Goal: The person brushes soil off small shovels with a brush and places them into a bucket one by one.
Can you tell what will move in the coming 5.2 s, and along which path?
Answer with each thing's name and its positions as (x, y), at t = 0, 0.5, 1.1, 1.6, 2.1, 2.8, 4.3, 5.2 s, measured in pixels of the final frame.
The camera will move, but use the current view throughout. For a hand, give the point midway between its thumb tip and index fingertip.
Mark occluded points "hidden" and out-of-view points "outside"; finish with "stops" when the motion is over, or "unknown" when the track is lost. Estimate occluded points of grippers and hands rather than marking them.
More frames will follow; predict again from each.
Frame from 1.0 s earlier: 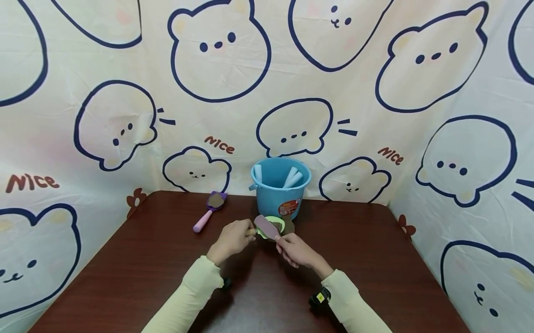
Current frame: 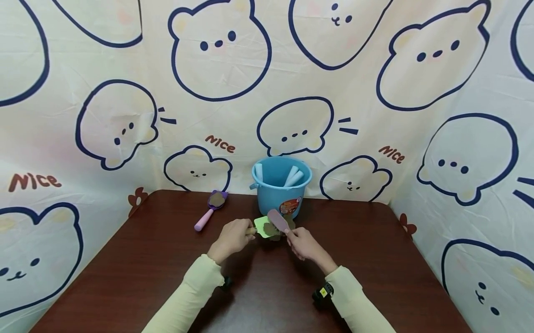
flat brown soil piece: (271, 228) (279, 237) (276, 239) stops

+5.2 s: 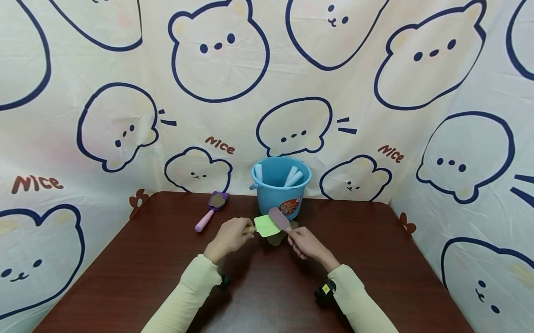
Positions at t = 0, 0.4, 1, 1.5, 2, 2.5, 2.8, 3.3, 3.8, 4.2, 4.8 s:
pink brush: (283, 223) (290, 220) (290, 228) (285, 234) (277, 238) (277, 236) (278, 235) (280, 233) (284, 232) (288, 229) (292, 227)
right hand: (283, 238) (290, 235) (290, 241) (285, 247) (279, 248) (277, 244) (277, 243) (279, 241) (282, 239) (286, 236) (288, 235)

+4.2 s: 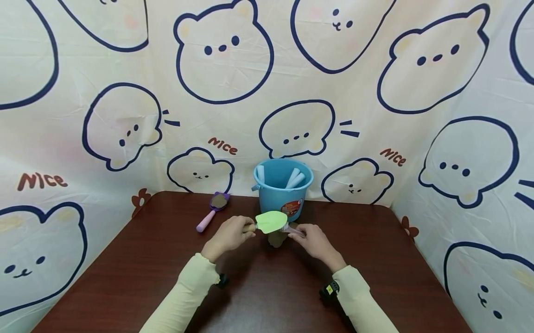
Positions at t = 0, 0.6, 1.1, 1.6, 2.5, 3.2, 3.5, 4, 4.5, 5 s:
pink brush: (290, 230) (293, 229) (282, 236) (282, 235) (294, 228) (296, 225) (294, 229) (277, 237) (283, 235) (294, 230)
right hand: (288, 238) (289, 237) (280, 243) (280, 243) (291, 235) (294, 234) (290, 237) (278, 245) (282, 240) (290, 236)

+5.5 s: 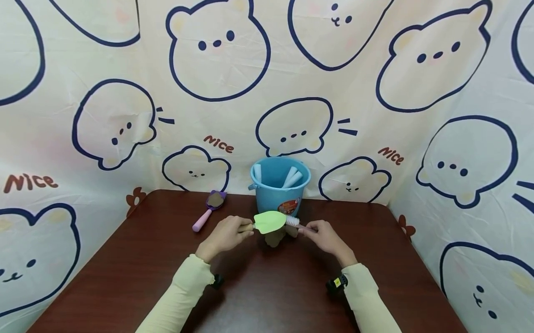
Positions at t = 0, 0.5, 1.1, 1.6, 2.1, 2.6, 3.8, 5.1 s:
green shovel with wooden handle: (265, 222) (269, 216) (267, 194) (268, 179) (269, 179) (266, 179) (271, 178) (266, 181)
pink brush: (296, 224) (308, 216) (316, 214) stops
left hand: (247, 233) (252, 226) (252, 203) (255, 188) (256, 186) (254, 183) (258, 179) (261, 177)
right hand: (297, 233) (312, 230) (318, 228) stops

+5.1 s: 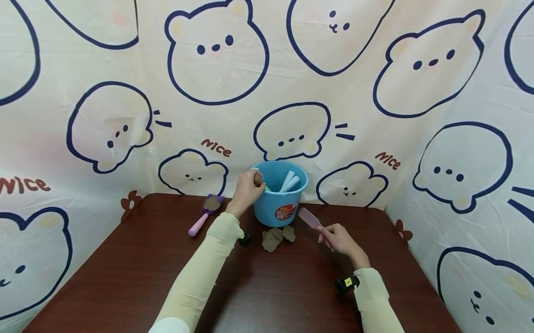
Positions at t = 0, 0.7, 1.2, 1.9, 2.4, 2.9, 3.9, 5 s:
pink brush: (312, 220) (312, 220) (312, 222) (309, 225) (308, 227) (302, 229) (280, 231) (265, 236)
purple shovel with pink handle: (205, 215) (205, 215) (205, 215) (205, 215) (205, 219) (215, 224) (240, 233) (249, 236)
flat brown soil piece: (212, 203) (212, 203) (212, 204) (211, 205) (211, 208) (223, 214) (249, 223) (247, 226)
left hand: (259, 181) (253, 179) (218, 202) (199, 219) (197, 222) (206, 226) (229, 232) (237, 235)
right hand: (315, 235) (315, 235) (314, 236) (312, 239) (310, 240) (305, 241) (286, 245) (273, 251)

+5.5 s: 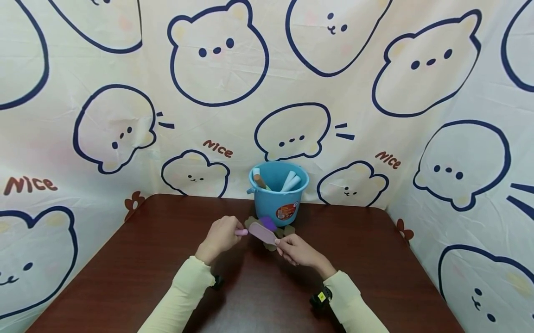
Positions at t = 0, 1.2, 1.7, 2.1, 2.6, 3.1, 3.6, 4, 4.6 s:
pink brush: (265, 235) (270, 230) (278, 228) (281, 225) (266, 228) (265, 231) (275, 227) (279, 226) (274, 224)
flat brown soil piece: (251, 223) (258, 219) (262, 219) (264, 219) (271, 218) (273, 223) hidden hidden hidden
right hand: (273, 249) (273, 245) (280, 241) (284, 239) (270, 242) (268, 246) (276, 242) (280, 240) (276, 239)

